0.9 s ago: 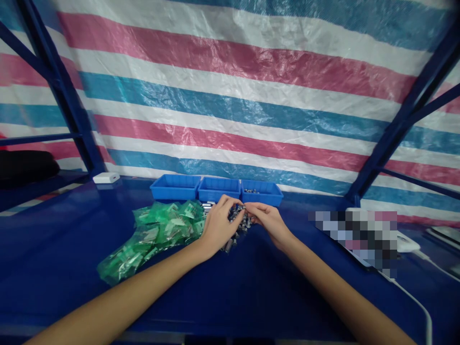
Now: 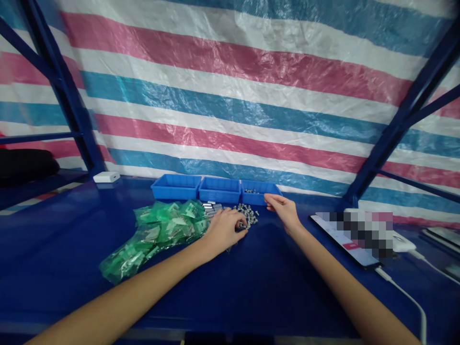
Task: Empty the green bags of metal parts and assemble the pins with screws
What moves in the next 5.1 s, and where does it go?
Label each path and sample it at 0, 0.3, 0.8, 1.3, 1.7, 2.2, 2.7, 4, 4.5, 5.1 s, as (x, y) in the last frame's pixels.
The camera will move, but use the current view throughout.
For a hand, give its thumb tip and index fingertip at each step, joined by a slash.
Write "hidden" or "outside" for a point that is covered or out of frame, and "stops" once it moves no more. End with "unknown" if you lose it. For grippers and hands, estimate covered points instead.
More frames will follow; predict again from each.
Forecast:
small metal pin: hidden hidden hidden hidden hidden hidden (244, 221) (244, 207) (245, 206) (261, 198)
small silver screw: hidden hidden hidden hidden hidden hidden (248, 217) (247, 205) (248, 207) (261, 197)
left hand: (246, 230)/(245, 228) (247, 233)/(247, 228) (247, 234)/(246, 227) (244, 228)/(246, 223) (244, 227)/(247, 223) (244, 229)/(247, 227) (245, 231)/(247, 228) (246, 211)/(246, 211) (244, 209)/(246, 208) (258, 239)/(259, 229)
right hand: (265, 196)/(264, 196) (265, 194)/(264, 183) (252, 229)/(247, 210) (253, 226)/(247, 218) (250, 223)/(246, 219) (250, 220)/(244, 216) (252, 221)/(245, 219) (249, 207)/(245, 204) (247, 210)/(247, 206) (261, 197)/(259, 199)

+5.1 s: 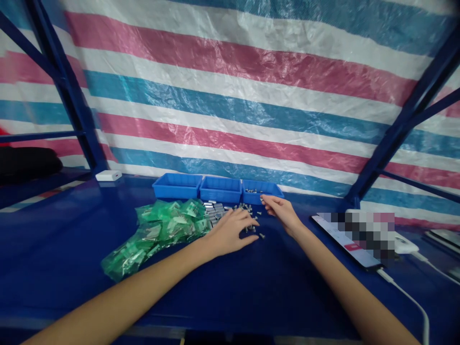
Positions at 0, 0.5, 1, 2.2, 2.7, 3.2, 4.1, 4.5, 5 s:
small metal pin: hidden hidden hidden (246, 208) (248, 209) (250, 205) (265, 199) hidden hidden
small silver screw: hidden hidden hidden (250, 208) (250, 211) (252, 204) (266, 199) hidden hidden
left hand: (259, 239)/(260, 229) (262, 255)/(268, 246) (260, 249)/(262, 246) (247, 212)/(247, 208) (247, 209)/(248, 210) (248, 213)/(248, 211) (248, 220)/(252, 216) (248, 221)/(251, 217) (248, 230)/(250, 225)
right hand: (262, 197)/(260, 199) (266, 195)/(264, 195) (262, 214)/(256, 211) (252, 208)/(250, 200) (249, 212)/(244, 202) (252, 203)/(248, 206) (265, 200)/(266, 203) (259, 212)/(255, 199) (253, 230)/(249, 221)

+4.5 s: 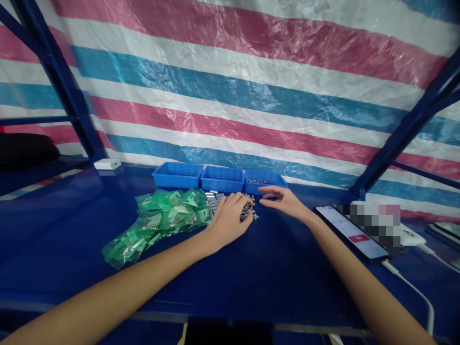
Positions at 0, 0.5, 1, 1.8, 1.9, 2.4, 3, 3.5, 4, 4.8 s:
small metal pin: hidden hidden hidden hidden hidden (249, 216) (251, 198) stops
small silver screw: hidden hidden hidden hidden hidden (257, 211) (253, 199) stops
left hand: (250, 212)/(253, 207) (250, 220)/(252, 215) (249, 220)/(251, 216) (249, 222)/(250, 221) (249, 221)/(250, 221) (249, 220)/(250, 218) (250, 201)/(250, 200) (250, 200)/(253, 199) (250, 200)/(249, 199) (250, 202)/(249, 203)
right hand: (262, 202)/(258, 189) (255, 220)/(251, 211) (257, 214)/(249, 210) (268, 215)/(262, 213) (268, 215)/(261, 212) (263, 217)/(254, 212) (254, 198)/(249, 191) (253, 200)/(248, 189) (253, 198)/(246, 193) (252, 200)/(248, 199)

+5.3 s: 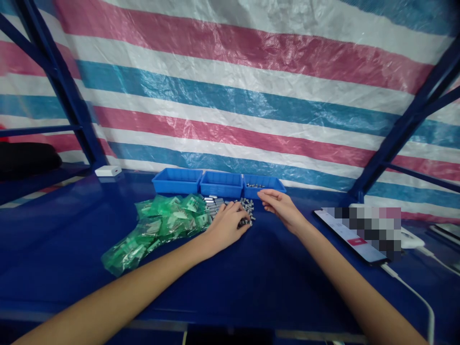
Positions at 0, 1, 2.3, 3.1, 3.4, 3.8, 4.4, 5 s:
small metal pin: hidden (250, 208) (256, 194) (264, 188) hidden hidden hidden hidden
small metal pin: hidden hidden hidden hidden (249, 210) (248, 201) (245, 207) (258, 197)
left hand: (251, 224)/(250, 222) (251, 218)/(250, 210) (253, 215)/(247, 203) (251, 223)/(250, 222) (250, 214)/(250, 214) (246, 203)/(248, 203) (247, 213)/(245, 213) (250, 225)/(254, 222)
right hand: (259, 194)/(257, 194) (254, 207)/(251, 204) (257, 193)/(255, 198) (266, 191)/(265, 186) (258, 197)/(253, 193) (251, 204)/(242, 198) (248, 210)/(243, 209) (258, 199)/(258, 200)

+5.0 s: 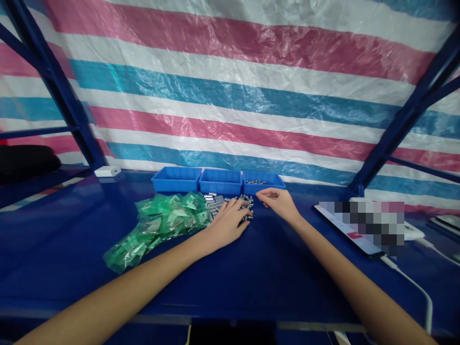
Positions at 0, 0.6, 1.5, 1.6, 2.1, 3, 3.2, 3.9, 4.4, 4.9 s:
small metal pin: (257, 194) (266, 188) hidden hidden hidden hidden hidden hidden hidden hidden
left hand: (249, 221)/(253, 218) (249, 222)/(248, 221) (246, 202)/(246, 201) (245, 201)/(246, 201) (245, 199)/(244, 199) (248, 223)/(246, 218) (246, 219)/(245, 220) (247, 220)/(248, 218) (247, 222)/(248, 220) (247, 218)/(249, 215)
right hand: (257, 195)/(258, 196) (265, 187)/(266, 186) (249, 204)/(243, 197) (247, 205)/(241, 199) (249, 198)/(243, 200) (258, 194)/(254, 187) (250, 213)/(247, 203) (251, 213)/(247, 208) stops

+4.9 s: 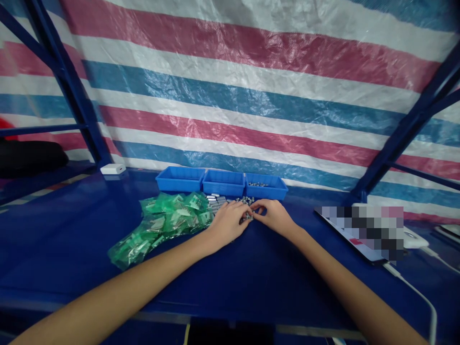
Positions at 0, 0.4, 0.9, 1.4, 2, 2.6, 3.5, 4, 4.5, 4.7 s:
small metal pin: (250, 213) (249, 207) (250, 204) (251, 202) (249, 198) (255, 197) (269, 189) hidden hidden hidden
small silver screw: (254, 213) (253, 207) (253, 203) (253, 201) (251, 199) (256, 196) (270, 189) hidden hidden hidden
left hand: (249, 219)/(251, 216) (248, 211)/(250, 207) (251, 209)/(250, 206) (251, 205)/(249, 203) (247, 200)/(250, 199) (251, 209)/(249, 202) (256, 228)/(255, 227) (249, 204)/(251, 203) (248, 202)/(247, 201) (247, 205)/(246, 205)
right hand: (253, 214)/(249, 212) (255, 211)/(251, 206) (254, 202)/(250, 196) (255, 199)/(251, 192) (251, 203)/(245, 200) (257, 194)/(253, 196) (269, 188)/(268, 187) (253, 200)/(246, 199) (252, 199)/(248, 196) (249, 204)/(248, 201)

